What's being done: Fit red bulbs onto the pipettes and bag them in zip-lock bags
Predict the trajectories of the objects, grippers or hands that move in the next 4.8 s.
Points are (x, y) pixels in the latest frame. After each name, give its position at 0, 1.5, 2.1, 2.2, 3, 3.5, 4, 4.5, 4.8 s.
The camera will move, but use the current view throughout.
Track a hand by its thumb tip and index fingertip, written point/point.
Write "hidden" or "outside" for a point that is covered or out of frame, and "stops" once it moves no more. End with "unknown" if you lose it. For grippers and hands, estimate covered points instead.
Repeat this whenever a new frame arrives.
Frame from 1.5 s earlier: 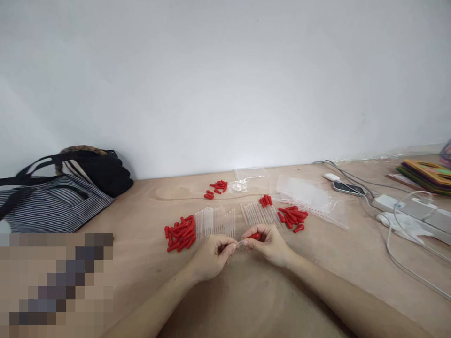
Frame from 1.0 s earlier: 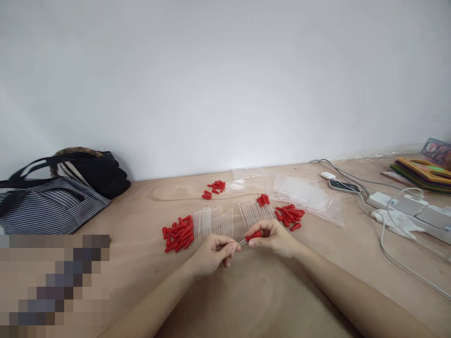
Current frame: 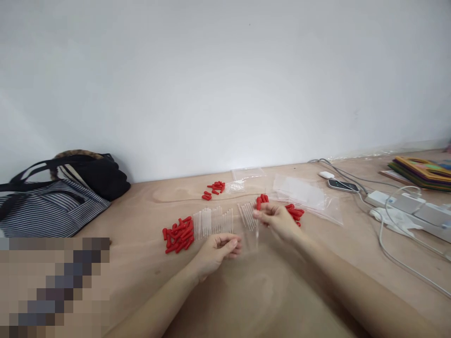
glass pipette with red bulb: (257, 223) (272, 210) stops
clear glass pipette: hidden hidden hidden hidden (234, 228) (228, 236) (230, 237) (233, 241) (233, 242)
red rubber bulb: hidden hidden (295, 226) (296, 226) (286, 222) (246, 226) (246, 230) (248, 235) (249, 237)
left hand: (242, 242)/(243, 242) (228, 232)/(229, 233) (240, 213)/(234, 215) (240, 211)/(233, 212) (242, 226)/(235, 237) (230, 239)/(230, 239) (233, 242)/(236, 243) (232, 244)/(237, 248) (232, 244)/(239, 247)
right hand: (252, 213)/(252, 214) (272, 200)/(275, 196) (303, 230)/(296, 230) (301, 229)/(296, 228) (284, 226)/(285, 227) (245, 231)/(242, 226) (246, 235)/(242, 231) (248, 238)/(244, 234) (247, 240)/(244, 236)

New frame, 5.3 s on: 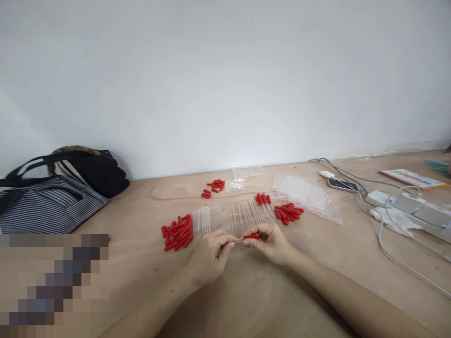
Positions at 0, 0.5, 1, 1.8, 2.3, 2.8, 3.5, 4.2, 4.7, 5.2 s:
clear glass pipette: (235, 241) (238, 244) (251, 238) (273, 213) stops
red rubber bulb: (252, 237) (254, 235) (253, 210) (269, 199) stops
red rubber bulb: hidden hidden hidden hidden hidden hidden (280, 214) (249, 223) (249, 225) (250, 230)
left hand: (233, 243)/(240, 247) (238, 246)/(244, 251) (248, 247)/(247, 248) (241, 233)/(243, 233) (260, 209)/(257, 202) (264, 209)/(255, 206) unknown
right hand: (244, 243)/(243, 240) (245, 251)/(241, 229) (248, 220)/(252, 229) (271, 201)/(277, 206) (280, 213)/(288, 216) (279, 214)/(287, 218) (278, 211)/(282, 215) (250, 229)/(249, 221) (250, 230)/(249, 225) (249, 235)/(249, 230)

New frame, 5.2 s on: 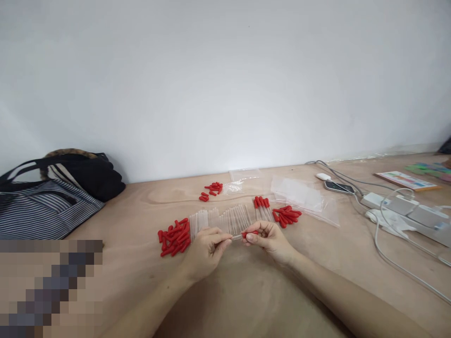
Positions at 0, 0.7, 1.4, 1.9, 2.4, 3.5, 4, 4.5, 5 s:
clear glass pipette: (232, 238) (235, 240) (236, 245) (238, 245) (242, 242) (253, 220) stops
red rubber bulb: (249, 235) (252, 236) (255, 238) (255, 238) (249, 216) (249, 205) stops
red rubber bulb: hidden hidden hidden hidden hidden hidden hidden (277, 214) (260, 220)
left hand: (229, 241)/(235, 244) (232, 243)/(239, 245) (237, 247)/(244, 252) (237, 246)/(241, 255) (246, 231)/(247, 240) (236, 212)/(235, 212) (225, 240)/(217, 243) (221, 239)/(215, 251) (212, 237)/(204, 247)
right hand: (248, 239)/(247, 234) (244, 244)/(245, 239) (241, 255)/(240, 221) (246, 246)/(245, 244) (275, 204)/(274, 202) (281, 225)/(291, 231) (288, 225)/(298, 233) (277, 220)/(280, 224) (261, 229)/(262, 228)

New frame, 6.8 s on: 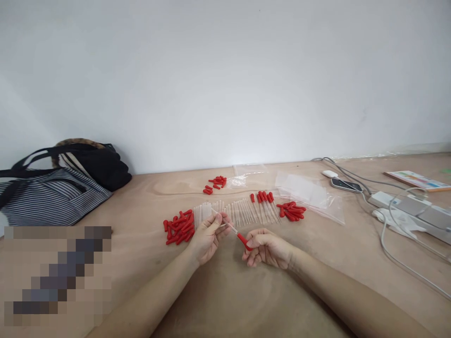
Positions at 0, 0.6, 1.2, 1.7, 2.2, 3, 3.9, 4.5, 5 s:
clear glass pipette: (228, 223) (227, 223) (228, 223) (228, 220) (230, 223) (237, 226) (238, 234) (238, 243) (238, 241)
red rubber bulb: (245, 241) (243, 245) (244, 240) (247, 227) (246, 230) (256, 229) (253, 234) (251, 243) (251, 240)
left hand: (221, 216)/(225, 216) (228, 217)/(228, 221) (230, 220)/(229, 223) (225, 215)/(223, 217) (229, 218)/(226, 219) (234, 226)/(232, 225) (237, 238)/(242, 237) (235, 244)/(241, 245) (236, 242)/(239, 243)
right hand: (248, 247)/(249, 249) (245, 246)/(242, 243) (245, 241)/(242, 241) (245, 232)/(244, 227) (243, 234)/(241, 231) (249, 230)/(248, 232) (249, 239)/(244, 233) (253, 242)/(247, 245) (246, 242)/(248, 242)

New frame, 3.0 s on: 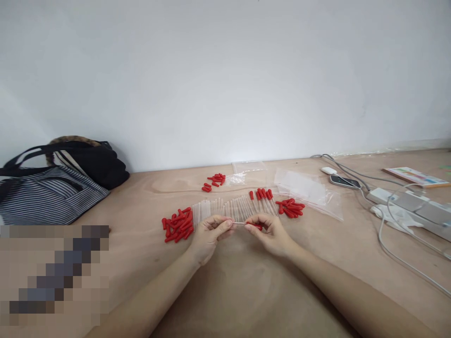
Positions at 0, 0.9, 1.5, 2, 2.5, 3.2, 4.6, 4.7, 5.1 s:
clear glass pipette: (235, 223) (236, 232) (236, 240) (237, 238) (237, 235) (252, 208) (260, 207) stops
red rubber bulb: (254, 226) (251, 231) (249, 240) (249, 237) (250, 233) (256, 189) (255, 194) stops
clear glass pipette: hidden hidden hidden hidden hidden hidden hidden (227, 213) (226, 225)
left hand: (232, 224)/(230, 223) (235, 235)/(240, 235) (233, 242)/(239, 242) (234, 239)/(237, 240) (234, 238)/(237, 237) (234, 233)/(233, 229) (225, 212)/(225, 207) (224, 212)/(223, 213) (224, 226)/(226, 231)
right hand: (247, 227)/(246, 229) (247, 236)/(242, 231) (251, 239)/(245, 242) (244, 239)/(246, 239) (247, 237)/(243, 231) (248, 200)/(251, 203) (290, 212)/(294, 213) (289, 215)/(293, 217) (292, 214)/(297, 221)

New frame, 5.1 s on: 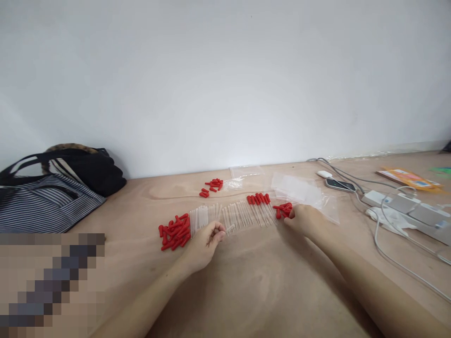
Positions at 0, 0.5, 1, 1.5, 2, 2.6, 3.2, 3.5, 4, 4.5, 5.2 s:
clear glass pipette: (225, 231) (227, 235) (230, 238) (231, 240) (232, 241) (233, 244) (234, 246) (234, 249) (235, 241) (269, 210) (271, 210)
red rubber bulb: (288, 217) (249, 229) (247, 236) (247, 239) (248, 241) (248, 243) (249, 243) (250, 246) (250, 230) (268, 191) (269, 195)
left hand: (222, 232)/(224, 238) (225, 236)/(228, 237) (225, 238)/(231, 238) (225, 240)/(234, 239) (224, 242)/(234, 242) (225, 244)/(234, 245) (229, 245)/(237, 246) (232, 248)/(240, 248) (234, 241)/(235, 241) (220, 226)/(218, 230) (227, 217)/(221, 217)
right hand: (290, 219)/(295, 226) (249, 231)/(245, 227) (246, 239)/(243, 239) (243, 241)/(241, 244) (243, 244)/(241, 245) (242, 246)/(240, 245) (243, 247)/(242, 247) (240, 251)/(241, 253) (243, 241)/(243, 230) (262, 196)/(268, 191) (260, 201)/(268, 193)

